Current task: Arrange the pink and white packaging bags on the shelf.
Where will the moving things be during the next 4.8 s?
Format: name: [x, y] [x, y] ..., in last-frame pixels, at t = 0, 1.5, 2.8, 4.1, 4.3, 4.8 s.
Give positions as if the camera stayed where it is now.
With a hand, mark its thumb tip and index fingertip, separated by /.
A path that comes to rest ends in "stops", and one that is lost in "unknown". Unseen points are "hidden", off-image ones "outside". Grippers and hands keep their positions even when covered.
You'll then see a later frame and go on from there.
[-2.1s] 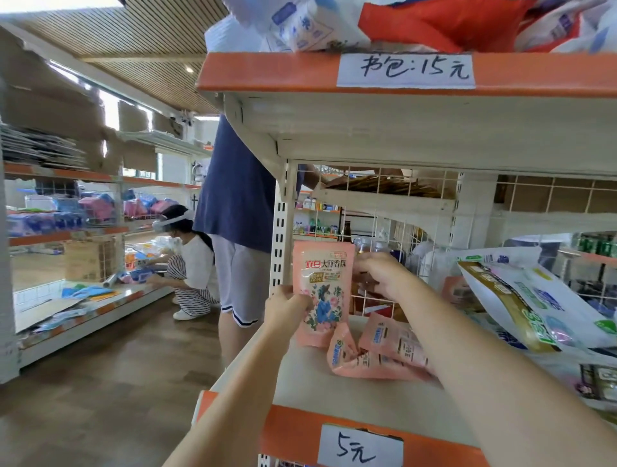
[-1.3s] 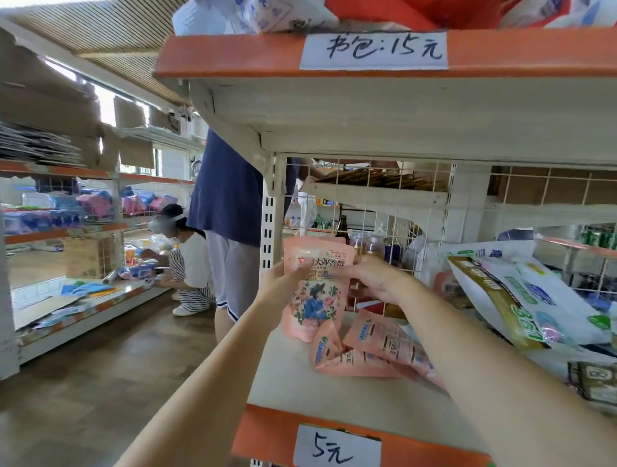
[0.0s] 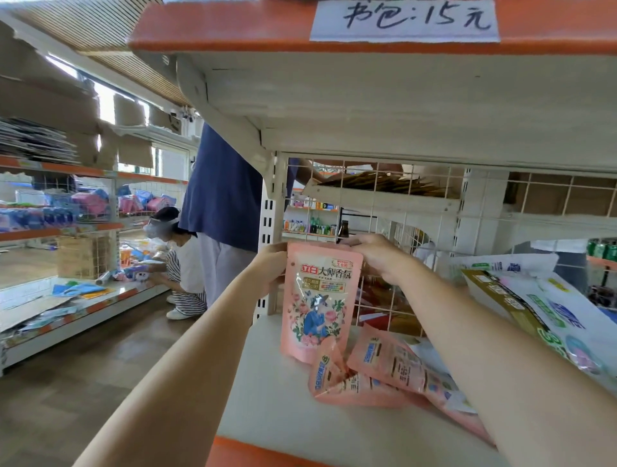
pink floral detergent pouch: [320, 301] [320, 301] [316, 287] hidden hidden hidden
pink floral detergent pouch: hidden [243, 263] [227, 299] [321, 294] [324, 289] [324, 289]
pink floral detergent pouch: [400, 366] [400, 366] [400, 366] [400, 366] [388, 365] [414, 305]
left hand: [296, 263]/[309, 253] [249, 204]/[245, 218] [209, 276]/[219, 277] [295, 293]/[278, 288] [336, 326]/[334, 324] [363, 316]/[358, 318]
right hand: [336, 248]/[337, 244] [262, 242]/[261, 235] [331, 275]/[325, 280] [370, 307]/[363, 302] [394, 394]/[417, 374] [415, 285]/[402, 288]

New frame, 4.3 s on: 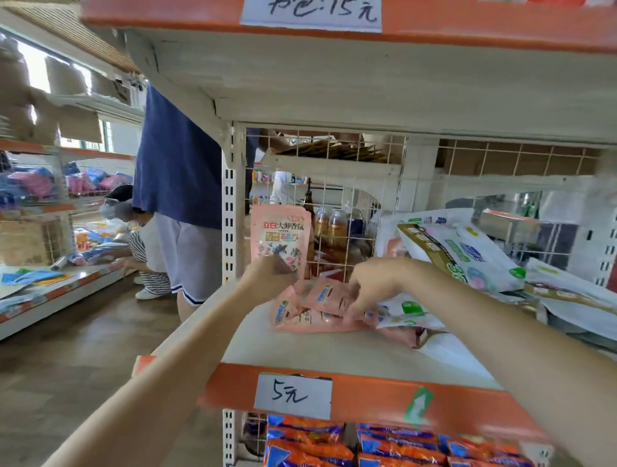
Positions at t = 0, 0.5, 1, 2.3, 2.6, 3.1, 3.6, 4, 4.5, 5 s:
pink floral detergent pouch: [334, 299] [347, 245] [283, 245] [265, 253] [279, 240] [279, 240] [279, 240] [279, 240] hidden hidden
pink floral detergent pouch: [308, 318] [308, 318] [308, 318] [308, 318] [318, 320] [304, 283] [319, 292] [315, 289] [274, 266] [274, 261]
left hand: [294, 276]/[293, 275] [312, 261]/[310, 265] [269, 215]/[270, 216] [245, 269]/[236, 267] [293, 301]/[276, 316] [259, 246]/[261, 268] [314, 236]/[304, 236] [309, 272]/[303, 271] [250, 260]/[250, 259] [245, 277]/[244, 277]
right hand: [339, 320]/[358, 306] [354, 233]/[344, 237] [301, 216]/[292, 216] [306, 271]/[304, 268] [340, 304]/[322, 310] [316, 292]/[312, 296] [335, 249]/[327, 258] [324, 276]/[319, 275] [297, 263]/[295, 261] [304, 263]/[299, 268]

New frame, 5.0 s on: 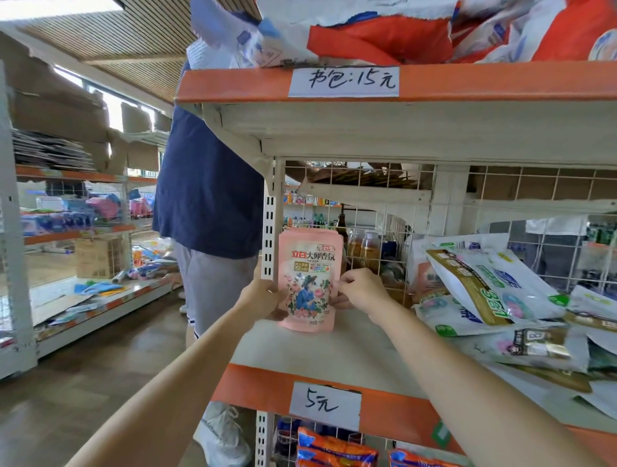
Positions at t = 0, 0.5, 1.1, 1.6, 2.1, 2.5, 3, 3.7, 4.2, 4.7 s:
pink floral detergent pouch: hidden hidden [432, 278] [440, 273] [417, 258] [428, 304] [384, 305] [334, 296] [341, 301] [342, 304]
white and gold detergent bag: [490, 284] [490, 284] [484, 278] [517, 274] [507, 265] [517, 288] stops
left hand: [282, 294]/[282, 295] [290, 290]/[290, 285] [429, 295]/[415, 301] [424, 274]/[420, 260] [409, 210]/[403, 216] [442, 237]/[440, 261] [365, 257]/[371, 268] [336, 248]/[331, 251] [343, 239]/[343, 245] [331, 258]/[330, 260]
right hand: [336, 283]/[332, 288] [377, 299]/[370, 302] [475, 300]/[496, 291] [534, 307]/[555, 311] [483, 272]/[493, 270] [416, 295]/[411, 290] [386, 261]/[385, 270] [344, 273]/[343, 271] [360, 235]/[352, 251] [349, 245]/[346, 246]

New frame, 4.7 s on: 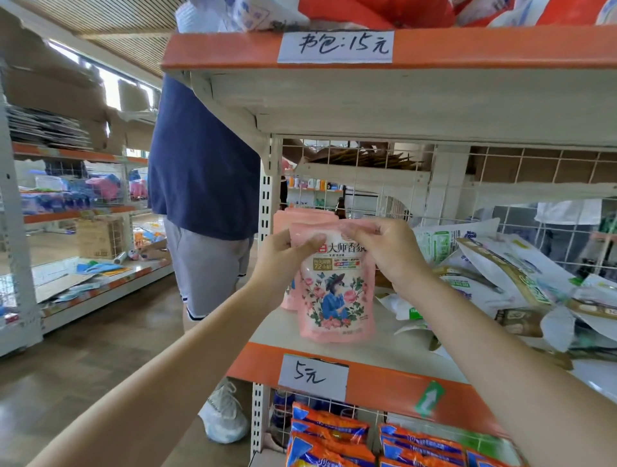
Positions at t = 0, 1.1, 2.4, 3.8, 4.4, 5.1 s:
pink floral detergent pouch: [334, 282] [299, 269] stops
white and gold detergent bag: [511, 270] [511, 270] [502, 260] outside hidden hidden
white and gold detergent bag: hidden hidden hidden [525, 270] [527, 247] [574, 251]
left hand: [323, 236]/[323, 238] [266, 296]/[274, 294] [464, 274]/[462, 278] [495, 251]/[453, 249] [501, 232]/[516, 246] [531, 300]/[508, 278]
right hand: [342, 223]/[338, 224] [316, 297]/[316, 297] [524, 289]/[506, 288] outside [528, 278]/[549, 278] [601, 270]/outside

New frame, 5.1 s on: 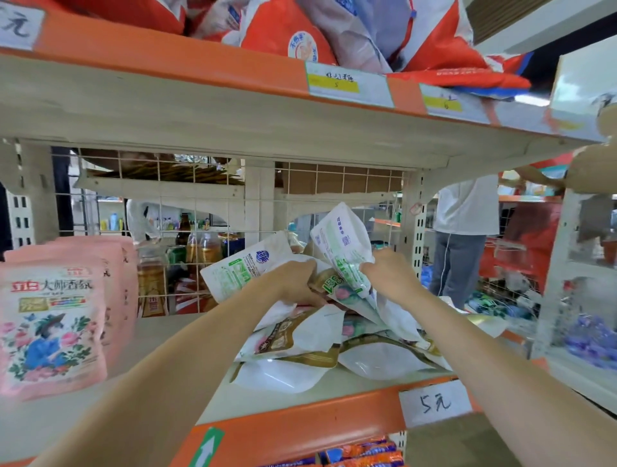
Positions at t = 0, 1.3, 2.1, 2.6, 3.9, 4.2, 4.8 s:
pink floral detergent pouch: hidden [162, 313] [37, 333] [15, 337] outside stops
pink floral detergent pouch: hidden hidden hidden hidden [258, 258] [220, 243] [161, 317]
left hand: [326, 300]/[312, 282] [168, 236]/[157, 246] [6, 346]/outside outside [229, 240]/[237, 246] [197, 221]/[209, 219] [148, 267]/[150, 272]
right hand: [366, 266]/[378, 274] [148, 247]/[177, 266] [79, 333]/[75, 338] [69, 347]/[68, 354] [335, 283]/[344, 293] [279, 232]/[260, 281] [206, 300]/[204, 294]

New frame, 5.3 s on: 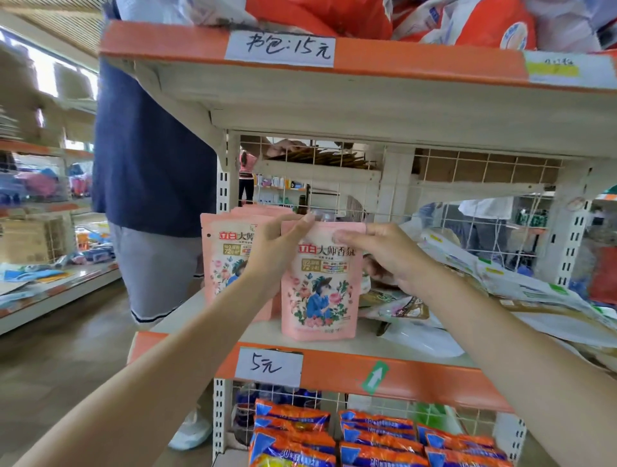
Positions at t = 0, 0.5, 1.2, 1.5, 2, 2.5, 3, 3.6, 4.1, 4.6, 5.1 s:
pink floral detergent pouch: [322, 280] [307, 283] [231, 277] [235, 273] stops
pink floral detergent pouch: hidden hidden hidden hidden hidden hidden hidden [401, 285] [386, 269] [367, 267] [338, 267]
white detergent bag with blue logo: [356, 286] [356, 286] [356, 286] [356, 286] [336, 289] [383, 231] [466, 229] [462, 254] hidden hidden hidden
left hand: [317, 214]/[318, 221] [305, 256]/[303, 257] [208, 291]/[208, 284] [209, 289]/[193, 285] [308, 290]/[313, 285] [358, 203]/[355, 211] [390, 248]/[395, 255] [395, 282]/[397, 277] [374, 241]/[380, 243] [354, 271]/[348, 262] [326, 228]/[319, 225]
right hand: [334, 235]/[334, 241] [329, 251]/[330, 260] [253, 295]/[251, 291] [261, 296]/[260, 298] [356, 273]/[346, 275] [417, 267]/[416, 248] [478, 232]/[480, 226] [485, 270]/[480, 266] [396, 265]/[396, 268] [414, 276]/[378, 258] [348, 235]/[346, 250]

